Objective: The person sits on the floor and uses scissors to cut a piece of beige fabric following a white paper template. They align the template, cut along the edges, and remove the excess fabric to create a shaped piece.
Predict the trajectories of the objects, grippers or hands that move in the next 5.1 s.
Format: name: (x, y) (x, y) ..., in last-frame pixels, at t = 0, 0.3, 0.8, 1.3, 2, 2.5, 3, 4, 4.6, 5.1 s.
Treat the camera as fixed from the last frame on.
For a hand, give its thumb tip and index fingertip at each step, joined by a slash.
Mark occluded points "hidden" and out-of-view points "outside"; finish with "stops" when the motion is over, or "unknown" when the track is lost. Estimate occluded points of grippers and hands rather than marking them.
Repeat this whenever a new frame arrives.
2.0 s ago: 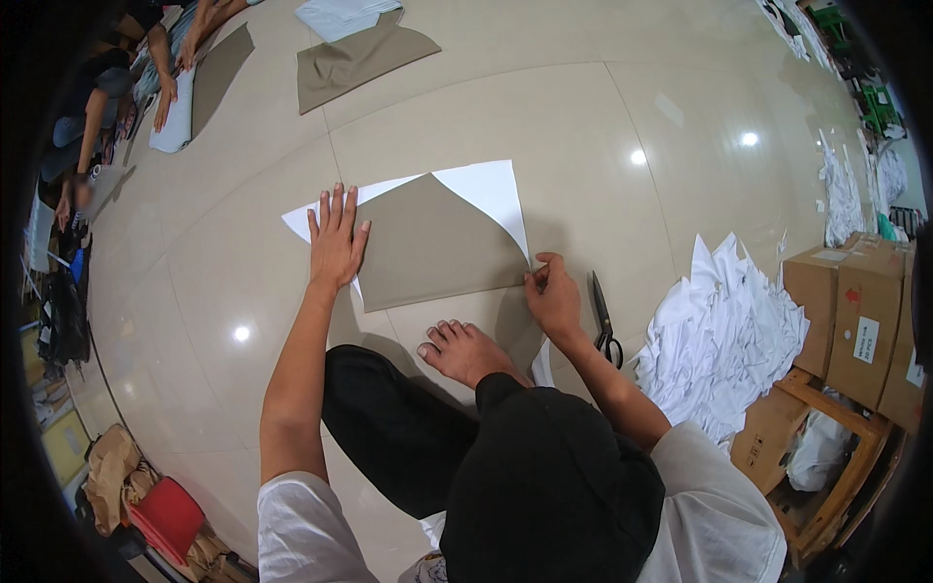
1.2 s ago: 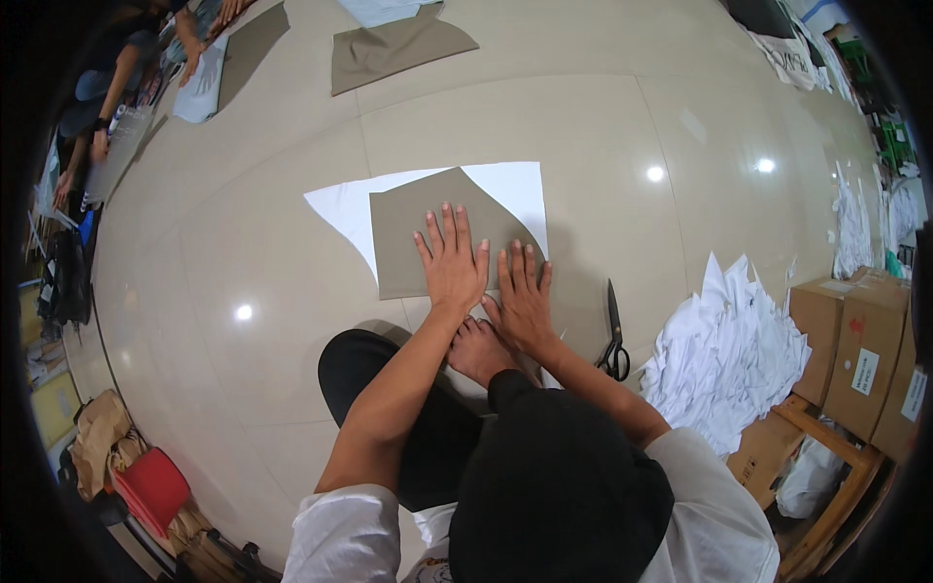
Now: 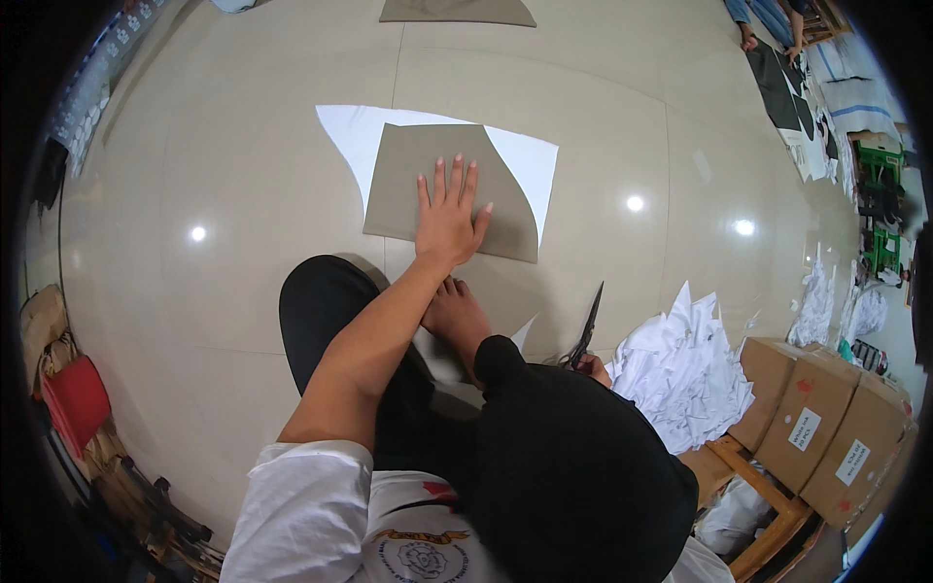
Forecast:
black tailor scissors: (586, 335) (554, 323) (538, 303) (539, 297) (539, 296) (538, 297) (542, 289) (543, 283) stops
right hand: (566, 368)/(577, 360) (547, 354)/(544, 362) (529, 321)/(527, 340) (527, 319)/(529, 335) (525, 321)/(528, 336) (525, 322)/(527, 334) (530, 313)/(533, 327) (531, 312)/(534, 321) (535, 311)/(540, 321) (537, 313)/(543, 322)

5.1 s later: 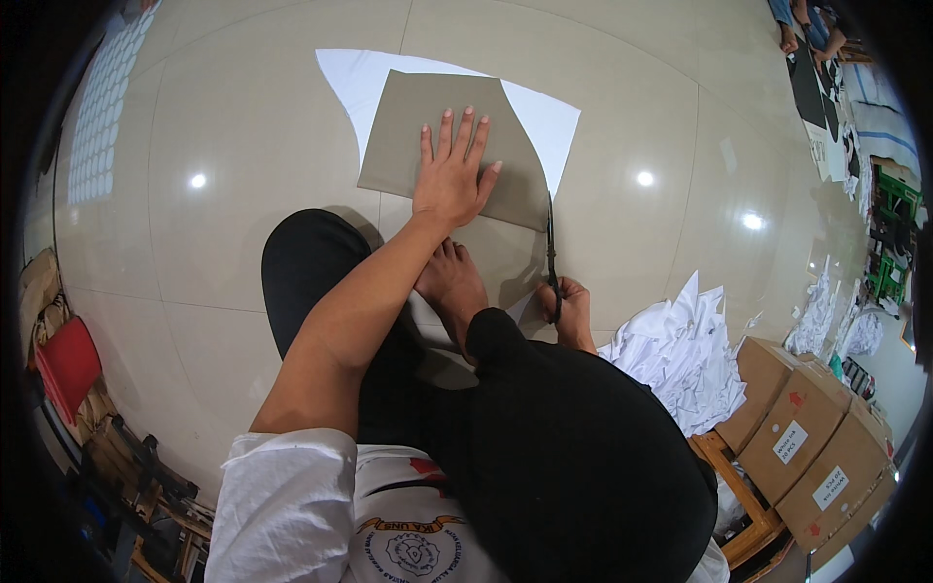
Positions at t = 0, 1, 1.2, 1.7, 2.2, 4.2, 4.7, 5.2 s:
black tailor scissors: (553, 254) (558, 244) (559, 240) (559, 235) (562, 224) (561, 205) (559, 197) (559, 191)
right hand: (538, 284)/(543, 294) (546, 275)/(554, 288) (546, 270)/(555, 282) (548, 266)/(559, 278) (555, 256)/(566, 267) (557, 239)/(571, 251) (555, 229)/(572, 242) (555, 225)/(571, 236)

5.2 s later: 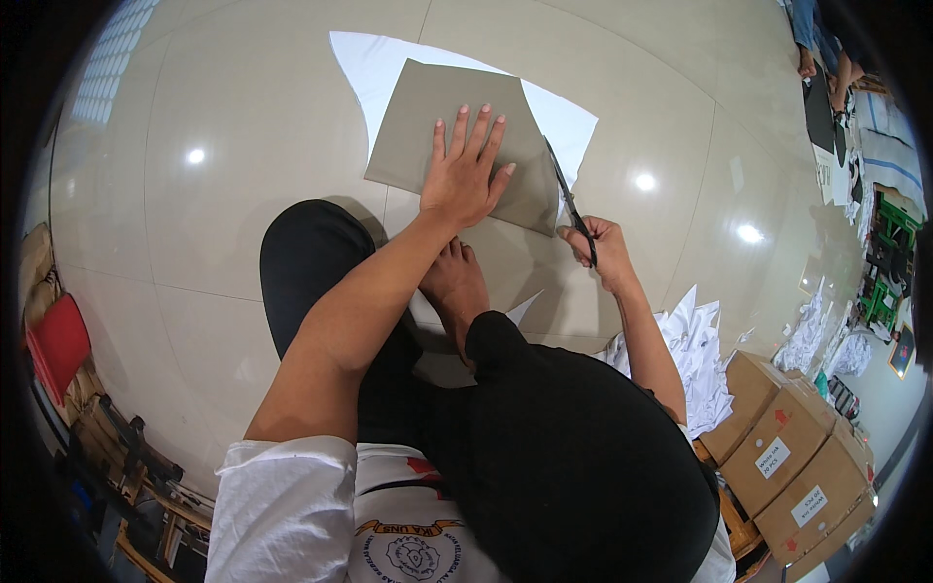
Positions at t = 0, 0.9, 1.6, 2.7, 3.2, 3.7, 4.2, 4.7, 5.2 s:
black tailor scissors: (569, 197) (564, 184) (561, 174) (554, 166) (553, 165) (550, 159) (546, 159) (542, 150) (540, 150)
right hand: (562, 231)/(577, 243) (559, 217)/(577, 230) (555, 206)/(573, 221) (547, 199)/(565, 213) (546, 199)/(561, 212) (543, 190)/(558, 203) (538, 190)/(554, 205) (532, 178)/(549, 194) (530, 178)/(545, 194)

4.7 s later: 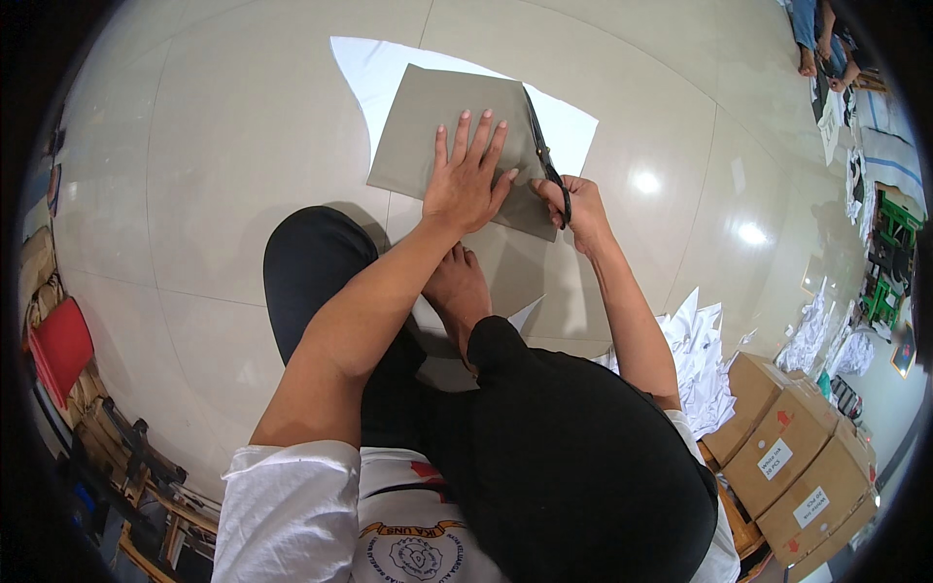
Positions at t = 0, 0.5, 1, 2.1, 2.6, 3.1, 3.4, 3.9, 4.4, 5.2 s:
black tailor scissors: (544, 154) (542, 154) (539, 148) (603, 192) (655, 303) (624, 283) (582, 267) (559, 263) (540, 258) (531, 248)
large white sheet: (373, 70) (373, 70) hidden (375, 71) (372, 66) (541, 36) (553, 56) (547, 55) stops
white triangular offcut: hidden hidden hidden (621, 177) (662, 279) stops
right hand: (534, 183)/(552, 199) (532, 183)/(547, 199) (529, 174)/(545, 191) (585, 211)/(590, 230) (641, 300)/(634, 317) (606, 296)/(605, 316) (565, 292)/(572, 308) (540, 287)/(546, 301) (525, 287)/(531, 301) (519, 274)/(528, 295)

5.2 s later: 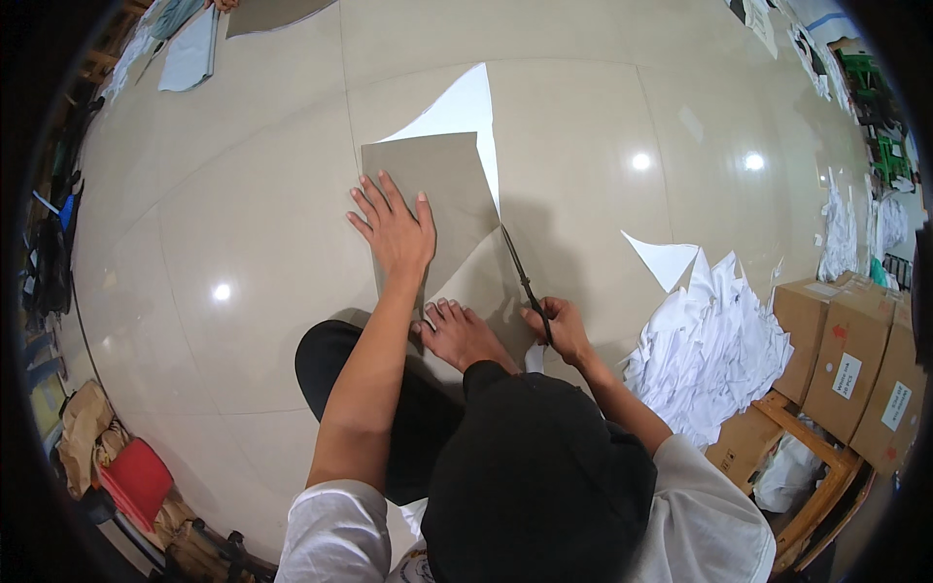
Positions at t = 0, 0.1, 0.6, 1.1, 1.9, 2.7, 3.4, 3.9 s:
black tailor scissors: (525, 283) (522, 281) (516, 274) (515, 273) (512, 263) (510, 258) (508, 248) (504, 234)
right hand: (523, 310)/(539, 325) (519, 310)/(535, 325) (509, 301)/(526, 316) (508, 302)/(518, 315) (504, 290)/(517, 305) (502, 287)/(513, 301) (502, 277)/(511, 290) (497, 264)/(507, 277)

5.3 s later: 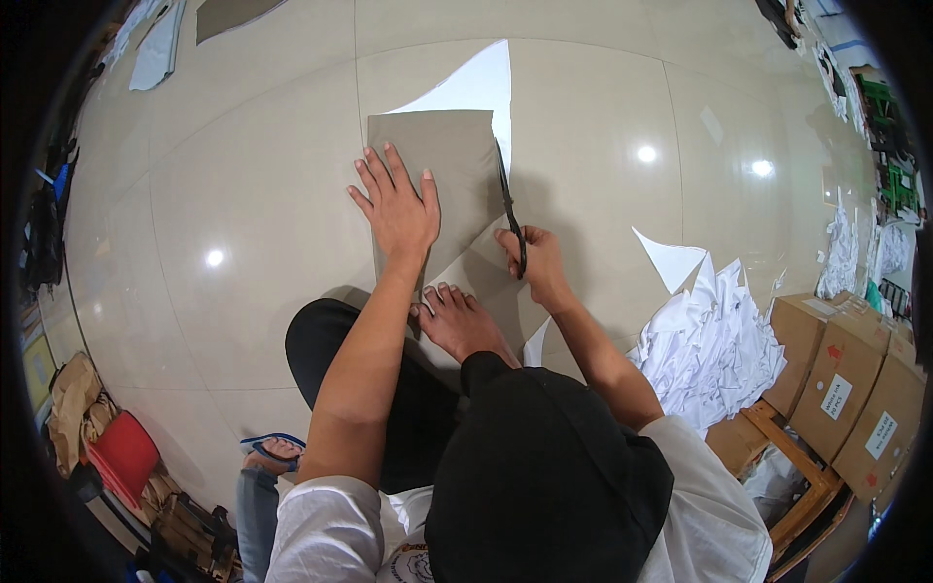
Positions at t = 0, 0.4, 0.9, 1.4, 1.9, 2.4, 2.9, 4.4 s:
black tailor scissors: (509, 204) (506, 198) (503, 192) (502, 188) (497, 184) (486, 185) (483, 180) (561, 241)
large white sheet: hidden hidden hidden (478, 84) hidden hidden hidden (524, 117)
right hand: (499, 234)/(509, 250) (497, 226)/(507, 242) (494, 220)/(504, 234) (493, 219)/(503, 233) (485, 215)/(495, 231) (470, 209)/(479, 225) (467, 202)/(476, 218) (561, 268)/(577, 280)

